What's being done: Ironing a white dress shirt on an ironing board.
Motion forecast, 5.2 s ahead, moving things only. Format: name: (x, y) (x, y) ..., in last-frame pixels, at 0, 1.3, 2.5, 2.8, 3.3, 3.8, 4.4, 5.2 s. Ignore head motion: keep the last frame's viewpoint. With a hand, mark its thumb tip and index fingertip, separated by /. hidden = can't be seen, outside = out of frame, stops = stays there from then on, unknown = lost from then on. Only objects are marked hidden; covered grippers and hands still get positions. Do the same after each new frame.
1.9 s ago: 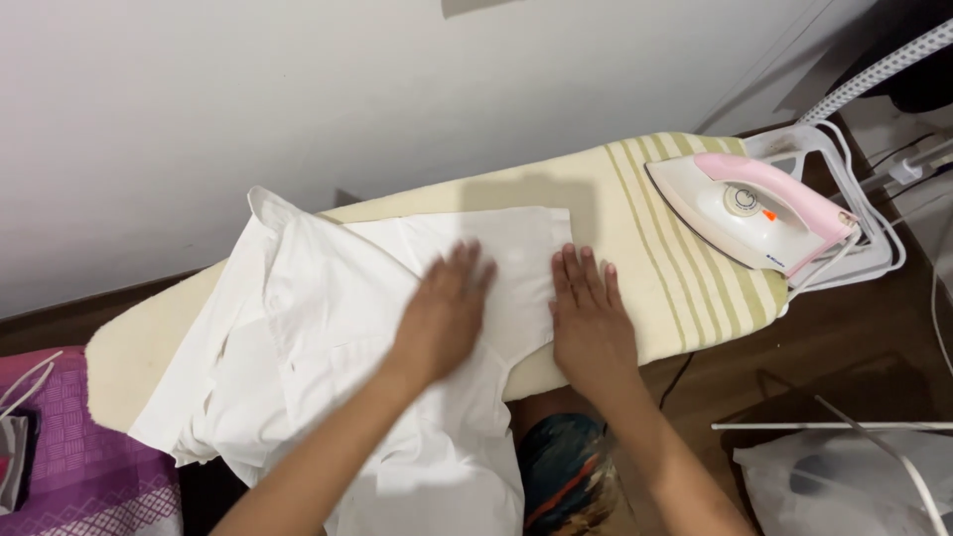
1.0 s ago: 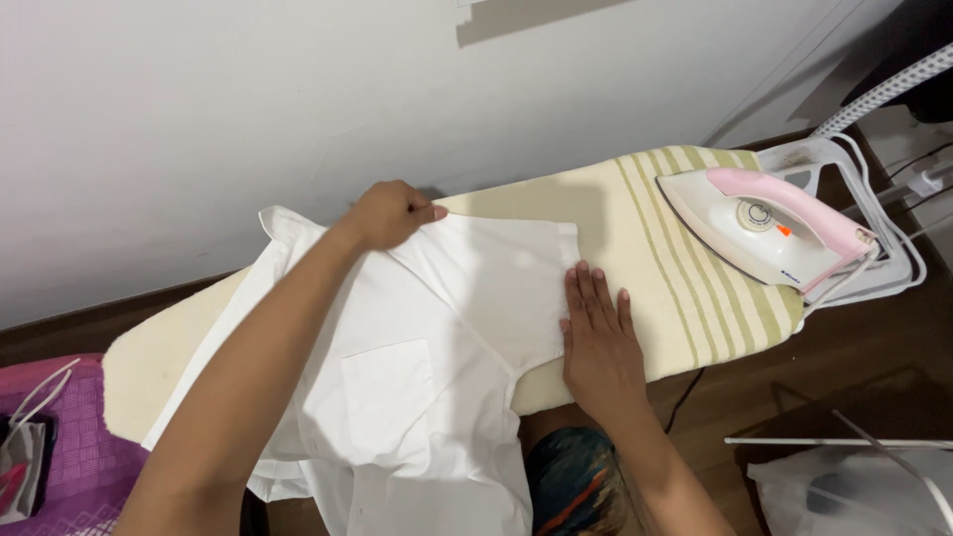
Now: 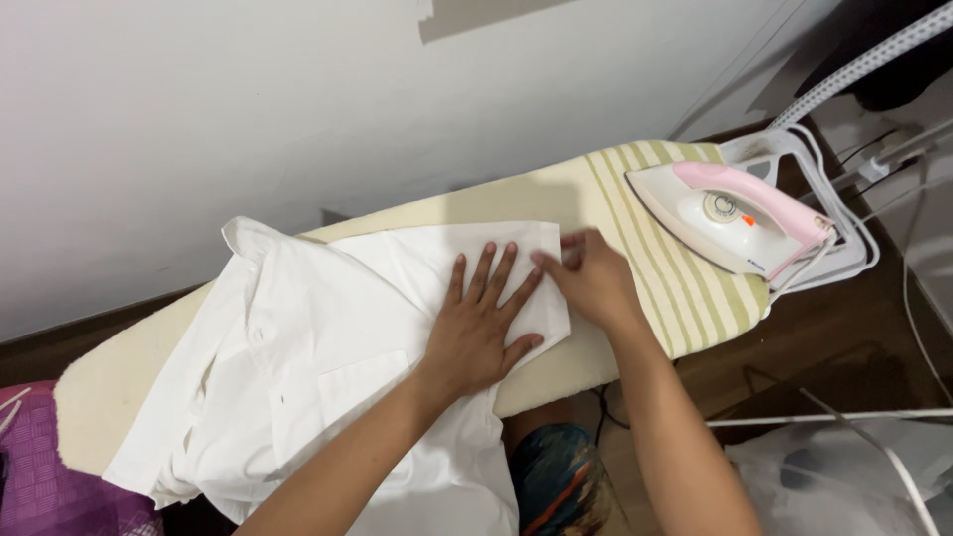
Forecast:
white dress shirt: (350, 372) (364, 390) (380, 377) (378, 382) (377, 383) (340, 366) (367, 398) (367, 398)
pink and white iron: (733, 217) (733, 217) (733, 217) (733, 217) (733, 217) (733, 217) (727, 221) (396, 309)
left hand: (542, 335)/(538, 268) (474, 275)/(451, 220) (384, 255)/(365, 229) (387, 260)/(365, 245) (397, 243)/(383, 233) (448, 287)/(447, 240) (206, 293)/(194, 285) (155, 314)/(151, 331)
right hand: (535, 255)/(572, 246) (488, 287)/(526, 234) (441, 295)/(420, 248) (442, 296)/(421, 248) (443, 297)/(422, 248) (457, 291)/(467, 237) (720, 207)/(774, 178) (431, 260)/(473, 259)

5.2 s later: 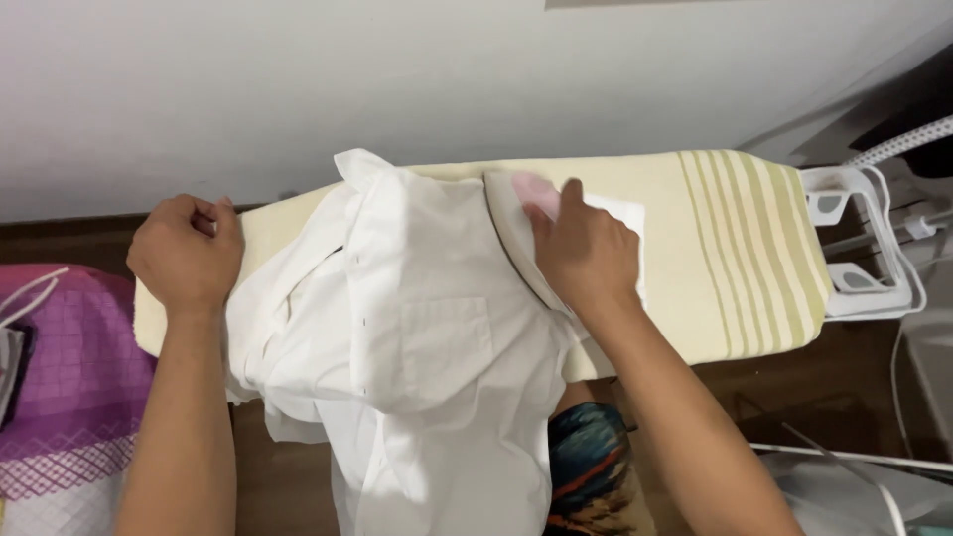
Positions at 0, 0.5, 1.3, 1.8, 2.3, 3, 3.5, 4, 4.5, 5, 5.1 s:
pink and white iron: (548, 241) (557, 253) (583, 300) (556, 249) (626, 251) (699, 236) (562, 240) (560, 244) (579, 292) (594, 314) (579, 296)
left hand: (225, 207)/(217, 224) (229, 216)/(224, 231) (230, 225)/(227, 235) (228, 230)/(226, 235) (223, 229)/(222, 234) (227, 224)/(225, 235) (229, 209)/(222, 220) (233, 196)/(223, 214) (227, 202)/(220, 219) (234, 205)/(225, 223) (235, 205)/(225, 224)
right hand: (533, 211)/(569, 221) (550, 224)/(587, 226) (580, 276)/(616, 277) (543, 221)/(582, 220) (604, 260)/(647, 238) (679, 234)/(720, 220) (546, 196)/(585, 206) (543, 213)/(581, 220) (560, 256)/(598, 264) (591, 302)/(624, 293) (580, 287)/(616, 280)

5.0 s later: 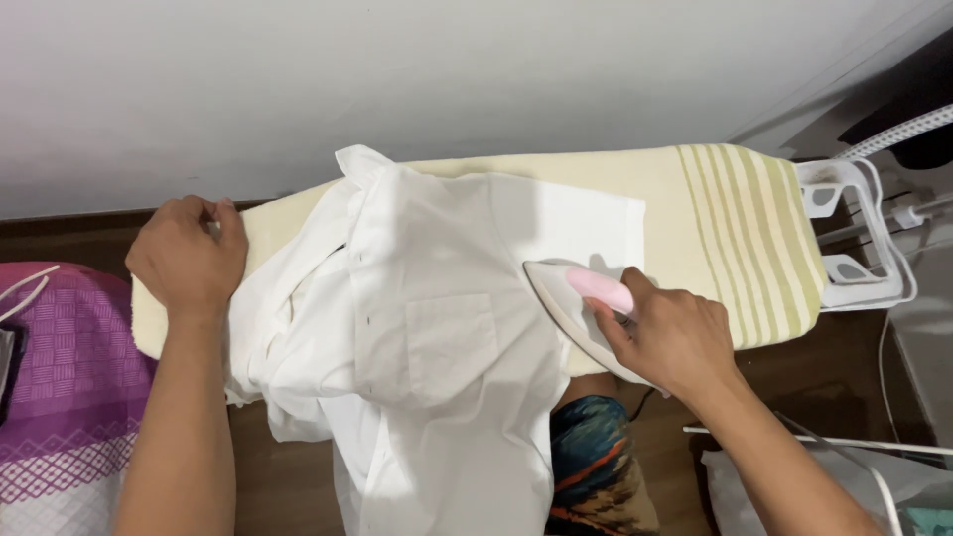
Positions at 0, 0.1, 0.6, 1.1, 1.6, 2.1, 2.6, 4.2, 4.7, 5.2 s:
white dress shirt: (432, 331) (432, 331) (432, 331) (432, 331) (432, 331) (432, 331) (432, 331) hidden (344, 145) (385, 290)
pink and white iron: (596, 316) (581, 299) (584, 219) (652, 272) (642, 222) (629, 237) (564, 239) (754, 263) stops
right hand: (589, 302)/(621, 292) (578, 287)/(613, 279) (579, 195)/(621, 189) (637, 302)/(667, 263) (621, 218)/(672, 207) (609, 201)/(658, 222) (547, 202)/(588, 204) unknown

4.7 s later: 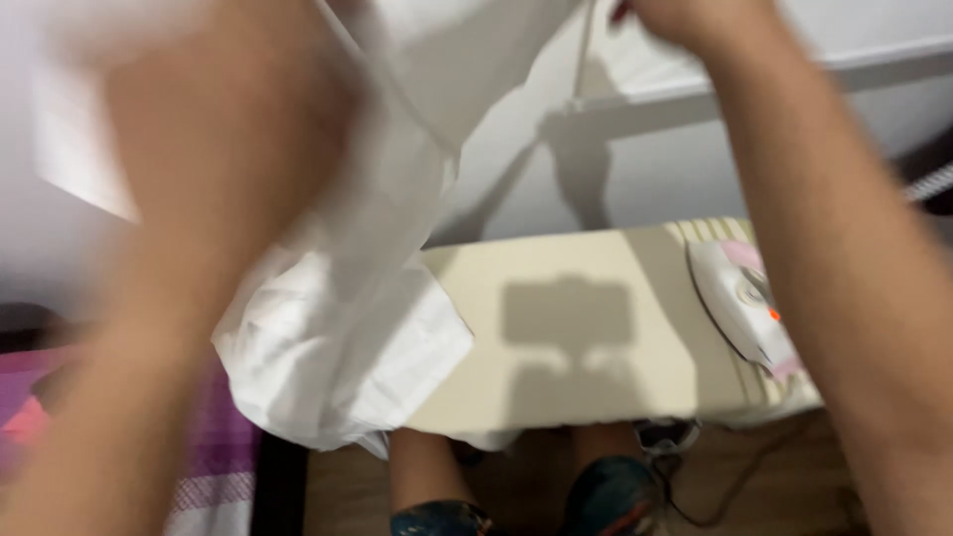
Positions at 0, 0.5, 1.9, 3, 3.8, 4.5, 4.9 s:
white dress shirt: (357, 238) (415, 340) (423, 332) (422, 331) (415, 330) (423, 337) (419, 340)
pink and white iron: (752, 305) (752, 305) (564, 327) (559, 296) (591, 278) (584, 278) (650, 264)
left hand: (405, 222)/(394, 185) (560, 441)/(561, 425) (543, 445)/(543, 431) (505, 447)/(480, 432) (500, 453)/(483, 440) (506, 462)/(492, 451) (504, 466)/(492, 455)
right hand: (605, 11)/(616, 25) (656, 300)/(638, 285) (561, 309)/(587, 311) (550, 279)/(580, 280) (588, 257)/(616, 254) (583, 265)/(613, 258) (648, 243)/(680, 232)

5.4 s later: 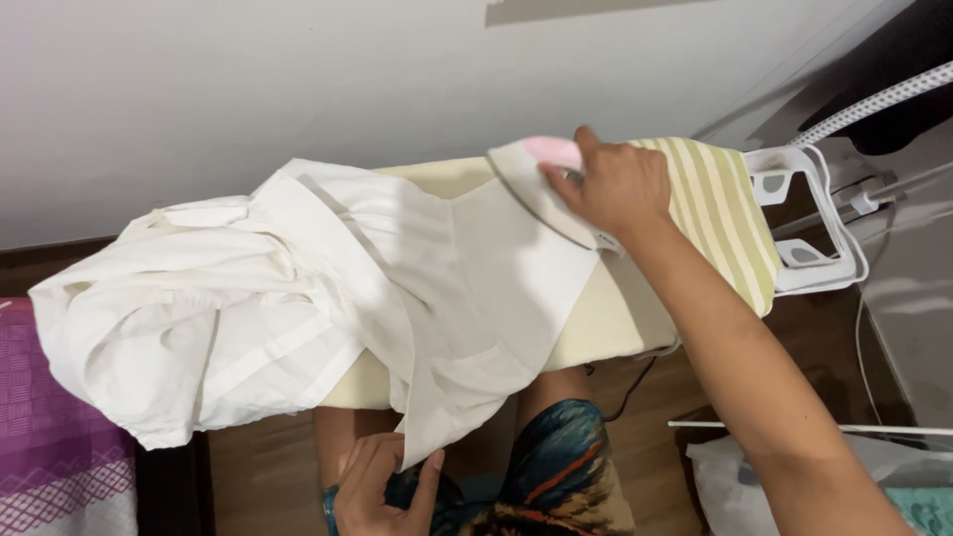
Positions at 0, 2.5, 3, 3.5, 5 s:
white dress shirt: (328, 305) outside outside outside (339, 240)
pink and white iron: (557, 191) hidden (675, 225) stops
right hand: (547, 175)/(586, 164) (187, 166)/(214, 181) unknown

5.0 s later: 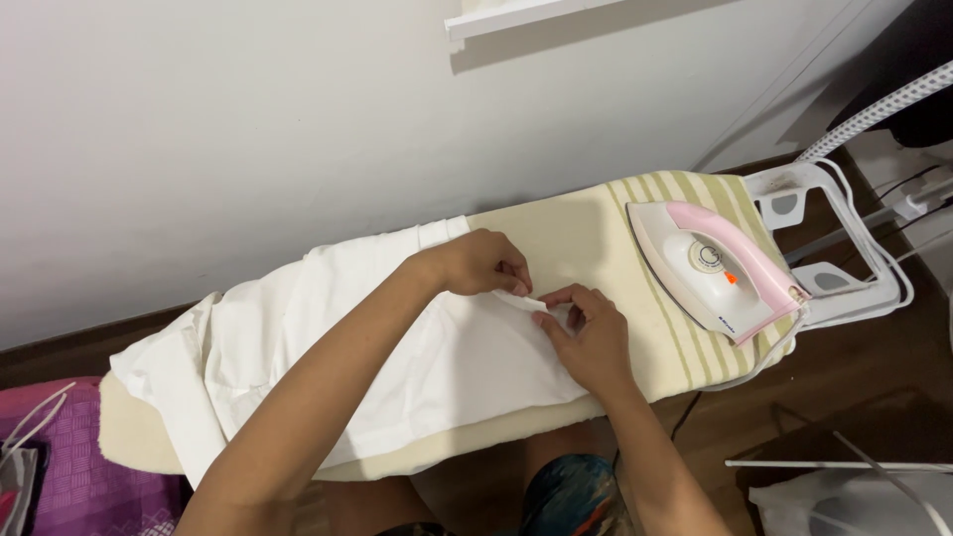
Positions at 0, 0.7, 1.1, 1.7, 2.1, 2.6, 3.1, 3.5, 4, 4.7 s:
white dress shirt: (343, 335) (340, 328) (338, 327) (340, 327) (344, 325) (349, 334) (344, 337) (351, 344) (364, 344) (356, 342)
left hand: (518, 289)/(520, 289) (531, 278)/(531, 271) (537, 275)/(534, 270) (545, 244)/(538, 240) (545, 251)/(529, 236) (509, 220)/(494, 236) (479, 236)/(472, 215) (309, 439)/(276, 456) (303, 488)/(284, 476) (438, 422)/(449, 396)
right hand: (538, 320)/(550, 307) (545, 300)/(562, 289) (552, 296)/(567, 296) (576, 359)/(586, 352) (577, 344)/(596, 339) (545, 255)/(552, 247) (539, 254)/(547, 249) (492, 234)/(498, 237) (503, 237)/(518, 245) (543, 244)/(547, 241)

